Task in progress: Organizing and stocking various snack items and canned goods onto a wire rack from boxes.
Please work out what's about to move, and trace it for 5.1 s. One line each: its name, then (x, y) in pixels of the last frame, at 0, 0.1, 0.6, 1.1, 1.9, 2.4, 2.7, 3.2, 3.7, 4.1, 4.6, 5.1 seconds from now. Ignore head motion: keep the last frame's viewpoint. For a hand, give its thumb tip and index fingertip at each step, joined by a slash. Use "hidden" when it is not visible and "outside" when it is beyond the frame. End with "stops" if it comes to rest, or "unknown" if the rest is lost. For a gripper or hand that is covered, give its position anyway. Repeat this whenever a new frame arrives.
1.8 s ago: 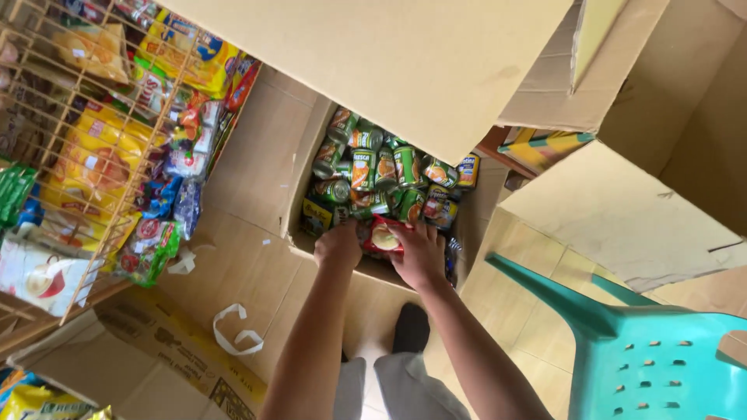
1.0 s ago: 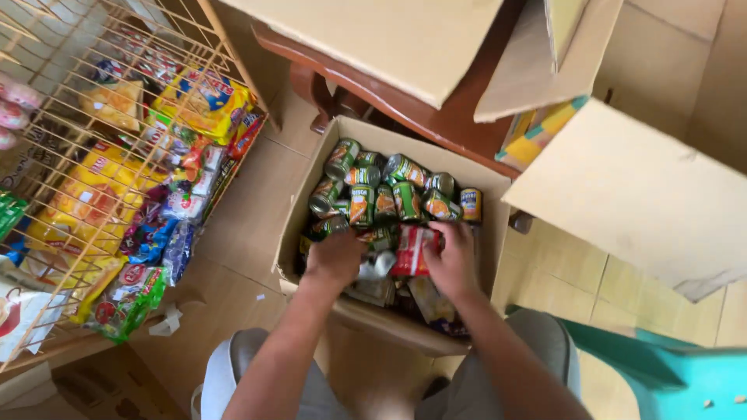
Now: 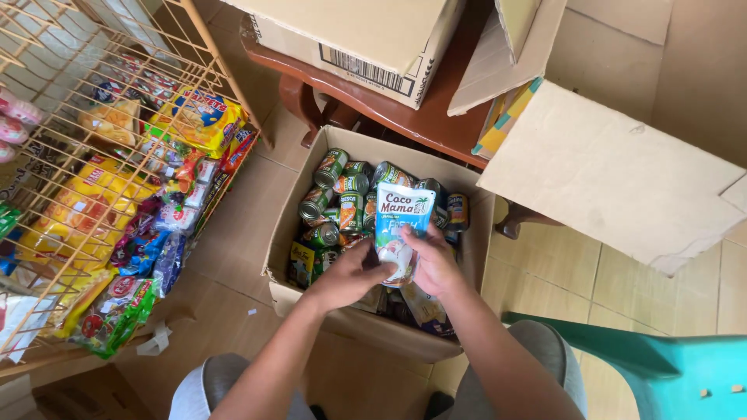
blue and white Coco Mama pouch: (400, 230) (402, 234) (401, 235) (403, 233) (405, 230) (404, 213) (404, 213) (413, 210) (420, 232) stops
strip of green Milo sachets: (323, 264) (323, 264) (323, 264) (323, 264) (323, 264) (323, 264) (338, 274) (339, 273) (338, 239) (390, 224) (409, 203) (389, 217)
left hand: (394, 268)/(393, 252) (396, 270)/(396, 253) (385, 263)/(385, 260) (385, 265)/(392, 261) (329, 234)/(332, 221) (324, 267)/(328, 249) (329, 263)/(326, 246) (343, 258)/(337, 255) (316, 214)/(320, 216) (316, 210)/(323, 198) (387, 248)/(394, 236) (379, 258)/(388, 248)
right hand: (407, 230)/(402, 214) (407, 229)/(400, 214) (414, 214)/(403, 204) (415, 209)/(407, 201) (429, 201)/(405, 202) (434, 195)/(419, 189) (425, 198)/(422, 196) (382, 249)/(388, 206) (367, 280)/(366, 227) (401, 227)/(397, 210) (428, 207)/(422, 191) (430, 194)/(424, 172)

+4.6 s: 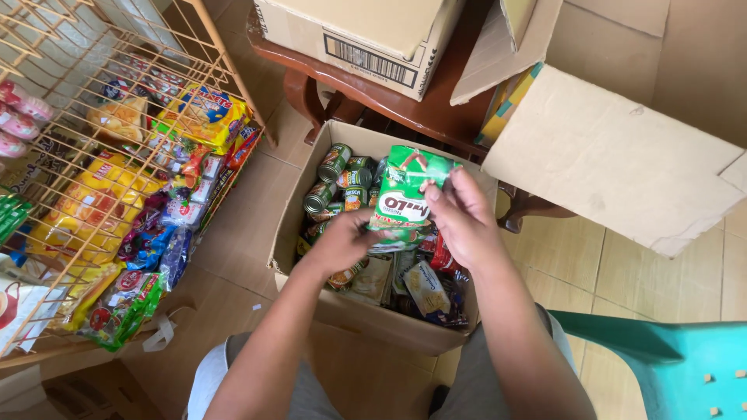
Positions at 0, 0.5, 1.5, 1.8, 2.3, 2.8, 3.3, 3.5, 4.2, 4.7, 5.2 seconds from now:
strip of green Milo sachets: (407, 198) (392, 214) (368, 223) (392, 200) (355, 215) (389, 220) (389, 217) (383, 220) (358, 234) (380, 252) (375, 253)
left hand: (386, 240)/(393, 228) (378, 250)/(387, 240) (351, 232)/(348, 207) (360, 228)/(365, 219) (354, 214)/(342, 185) (386, 231)/(389, 223) (386, 249)/(385, 222) (384, 238)/(385, 222) (341, 197)/(341, 204) (366, 217)/(354, 206) (377, 227)/(376, 218)
right hand: (426, 196)/(420, 181) (427, 184)/(421, 163) (382, 239)/(390, 232) (412, 197)/(407, 192) (374, 229)/(372, 224) (409, 197)/(399, 184) (404, 199)/(396, 184) (400, 202)/(393, 186) (386, 238)/(386, 237) (401, 218)/(402, 216) (388, 225)/(396, 183)

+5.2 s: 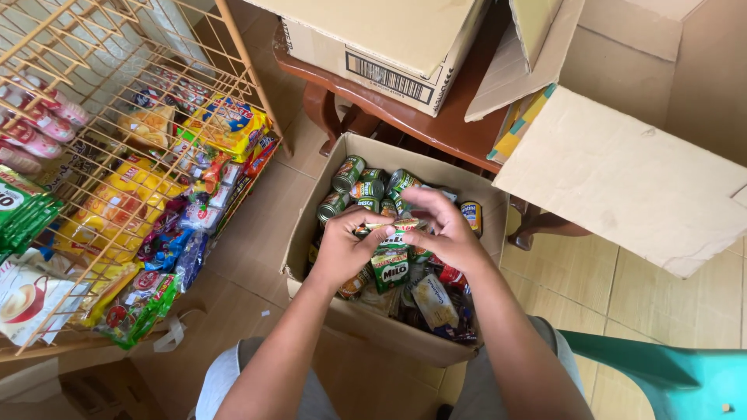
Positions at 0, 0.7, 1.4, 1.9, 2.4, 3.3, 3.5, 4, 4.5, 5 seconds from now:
strip of green Milo sachets: (391, 246) (394, 244) (386, 214) (383, 226) (371, 239) (338, 231) (303, 241) (85, 271) (27, 231) (45, 233)
left hand: (391, 230)/(390, 221) (396, 241)/(383, 208) (366, 207)/(363, 187) (345, 220)/(343, 180) (345, 212)/(358, 193) (304, 189)/(315, 190) (262, 200)/(267, 198) (26, 270)/outside outside outside
right hand: (401, 228)/(411, 188) (410, 217)/(408, 215) (439, 205)/(435, 205) (431, 211)/(432, 219) (386, 246)/(395, 211) (351, 252)/(353, 224) (320, 261)/(318, 236) (112, 292)/(120, 267) (46, 259)/(51, 232) (70, 266)/(73, 243)

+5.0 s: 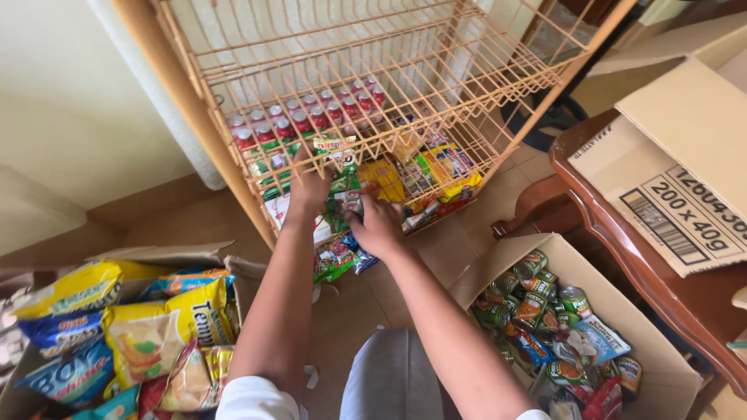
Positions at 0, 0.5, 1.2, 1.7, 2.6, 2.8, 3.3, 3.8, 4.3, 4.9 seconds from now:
strip of green Milo sachets: (341, 182) (346, 187) (448, 225) (401, 168) (376, 142) (380, 134) stops
left hand: (329, 162)/(324, 150) (338, 168)/(321, 144) (440, 239)/(417, 230) (404, 189)/(397, 186) (389, 145)/(392, 145) (400, 145)/(402, 147) (581, 280)/(580, 255) (540, 339)/(543, 334) (518, 343)/(518, 335) (555, 356)/(548, 312)
right hand: (348, 215)/(358, 200) (353, 217)/(362, 201) (495, 215)/(473, 207) (456, 171)/(441, 168) (402, 129)/(418, 115) (425, 123)/(451, 107) (569, 262)/(558, 258) (618, 328)/(603, 323) (585, 337)/(568, 331) (563, 346)/(561, 329)

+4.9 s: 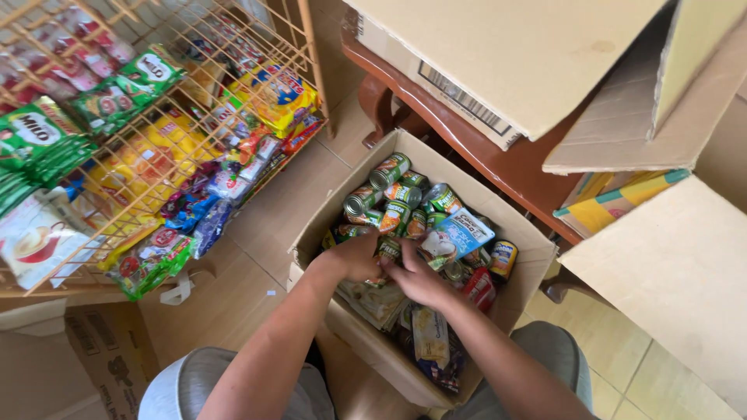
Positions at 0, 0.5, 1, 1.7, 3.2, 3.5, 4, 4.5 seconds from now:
green Fresca tuna can: (389, 251) (394, 234) (400, 232) (333, 258) (43, 220) (28, 225) (38, 231) (55, 246)
left hand: (378, 275)/(374, 230) (393, 258)/(385, 209) (398, 250)/(393, 210) (329, 270)/(315, 244) (24, 219)/(19, 212) (11, 222)/(18, 223) (11, 229)/(6, 228) (260, 271)/(262, 251)
right hand: (382, 263)/(386, 243) (413, 219)/(399, 217) (424, 216)/(403, 213) (341, 277)/(337, 248) (46, 250)/(23, 203) (27, 250)/outside (45, 253)/(17, 200) (275, 262)/(258, 237)

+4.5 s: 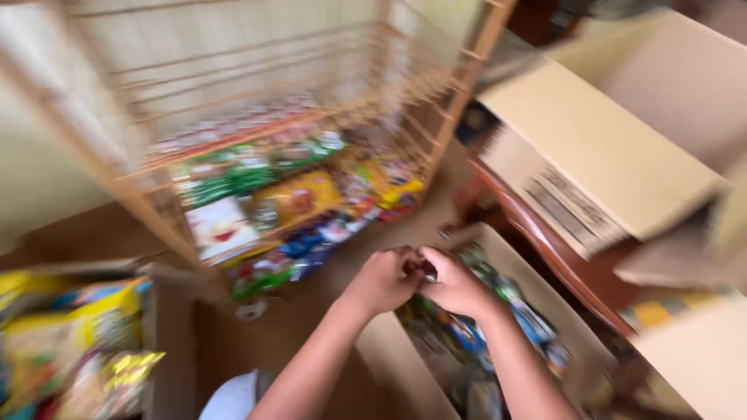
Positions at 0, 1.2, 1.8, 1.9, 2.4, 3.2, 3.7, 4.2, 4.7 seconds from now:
green Fresca tuna can: hidden (464, 307) (494, 316) (493, 315) (492, 312) (479, 293) (472, 292) (458, 283) (397, 246)
left hand: (419, 274)/(420, 262) (462, 313)/(467, 290) (502, 315)/(501, 297) (503, 311)/(501, 295) (494, 292)/(496, 295) (488, 302)/(483, 275) (475, 300)/(471, 272) (460, 290)/(457, 261) (400, 260)/(393, 226)
right hand: (414, 278)/(407, 256) (449, 341)/(468, 322) (471, 324)/(496, 304) (472, 324)/(495, 307) (486, 315)/(492, 301) (461, 313)/(468, 299) (456, 312)/(462, 297) (443, 304)/(447, 288) (393, 266)/(409, 235)

